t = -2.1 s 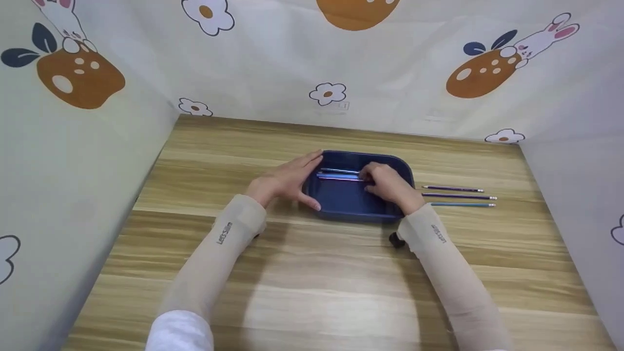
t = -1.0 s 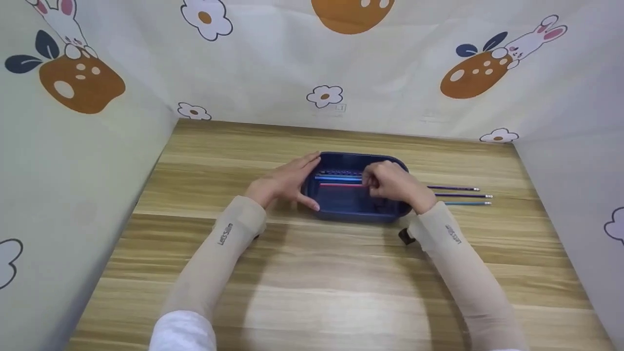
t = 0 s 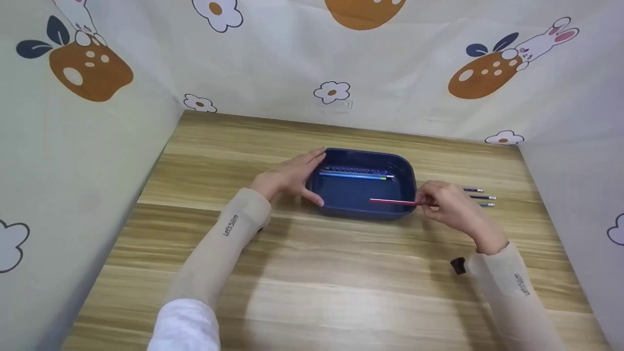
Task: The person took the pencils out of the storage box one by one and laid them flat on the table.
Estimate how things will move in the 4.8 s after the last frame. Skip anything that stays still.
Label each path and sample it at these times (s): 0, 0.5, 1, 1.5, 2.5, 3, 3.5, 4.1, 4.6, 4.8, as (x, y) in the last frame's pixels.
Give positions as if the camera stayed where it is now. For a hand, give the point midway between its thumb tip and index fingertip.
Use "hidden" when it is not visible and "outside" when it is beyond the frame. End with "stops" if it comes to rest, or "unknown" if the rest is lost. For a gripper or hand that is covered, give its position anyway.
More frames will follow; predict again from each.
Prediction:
red pencil: (407, 203) (435, 212) (461, 208) (464, 213) stops
right hand: (418, 206) (446, 217) (471, 214) (475, 217) (468, 211) (454, 198) (423, 188) (384, 182) (365, 184) (362, 182)

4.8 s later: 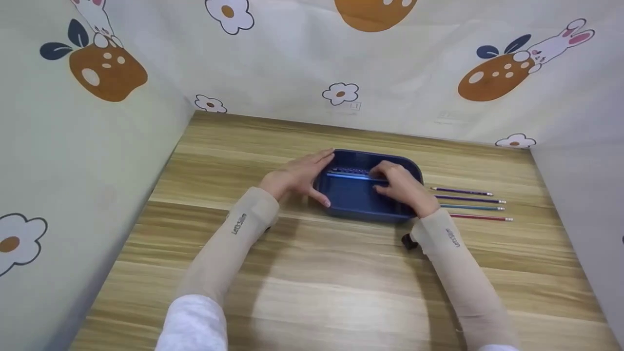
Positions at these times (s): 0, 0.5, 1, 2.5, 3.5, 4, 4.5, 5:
light blue pencil: (361, 177) (358, 187) (360, 190) (452, 211) (472, 229) stops
right hand: (369, 183) (370, 190) (372, 195) (463, 222) (491, 237) (492, 230) (469, 212) (432, 191)

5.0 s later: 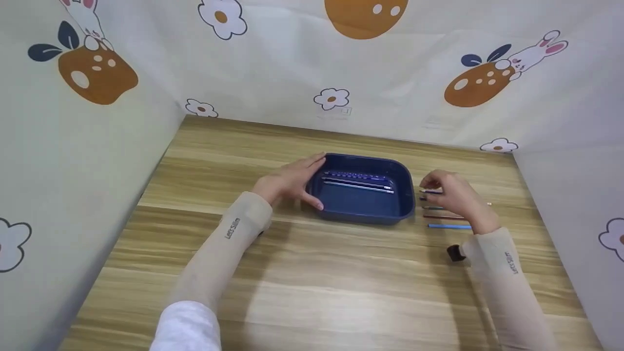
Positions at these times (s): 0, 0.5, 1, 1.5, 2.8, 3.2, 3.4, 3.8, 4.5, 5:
teal pencil: (358, 186) (358, 186) (358, 186) (357, 191) (364, 188) (375, 184) (390, 186) (439, 211) (455, 240) (461, 236)
right hand: (421, 194) (384, 189) (369, 189) (367, 194) (377, 194) (390, 190) (406, 193) (453, 220) (468, 248) (476, 241)

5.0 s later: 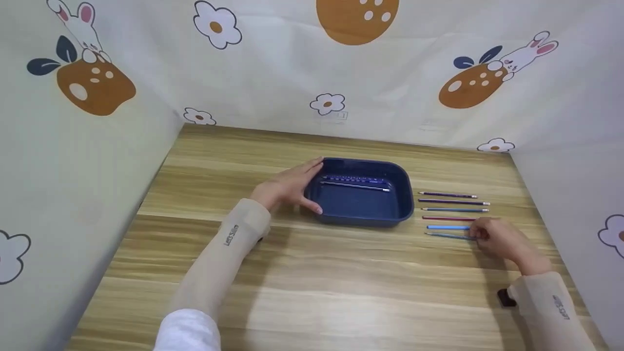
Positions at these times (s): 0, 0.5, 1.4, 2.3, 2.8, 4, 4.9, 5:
dark striped pencil: (355, 186) (355, 186) (355, 186) (355, 186) (355, 189) (370, 188) (435, 222) (440, 228)
right hand: (476, 241) (475, 235) (431, 201) (369, 190) (367, 194) (386, 195) (450, 230) (454, 235)

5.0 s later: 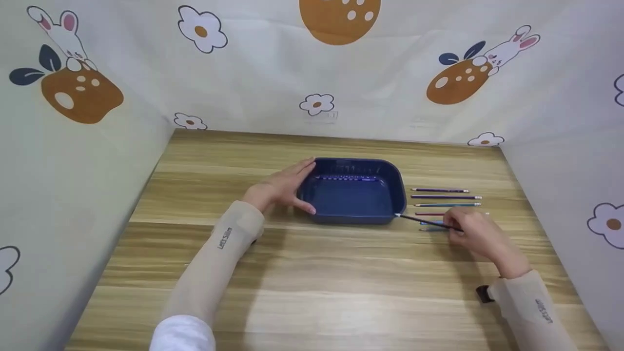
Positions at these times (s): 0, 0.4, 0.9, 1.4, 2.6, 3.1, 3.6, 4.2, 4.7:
dark striped pencil: (432, 223) (447, 237) (454, 240) stops
purple dotted pencil: (345, 177) (345, 177) (345, 177) (345, 177) (345, 177) (345, 177) (345, 177) (349, 196) hidden
right hand: (447, 230) (458, 242) (469, 241) (470, 237) (415, 196) (376, 186) (354, 186) (357, 191) unknown

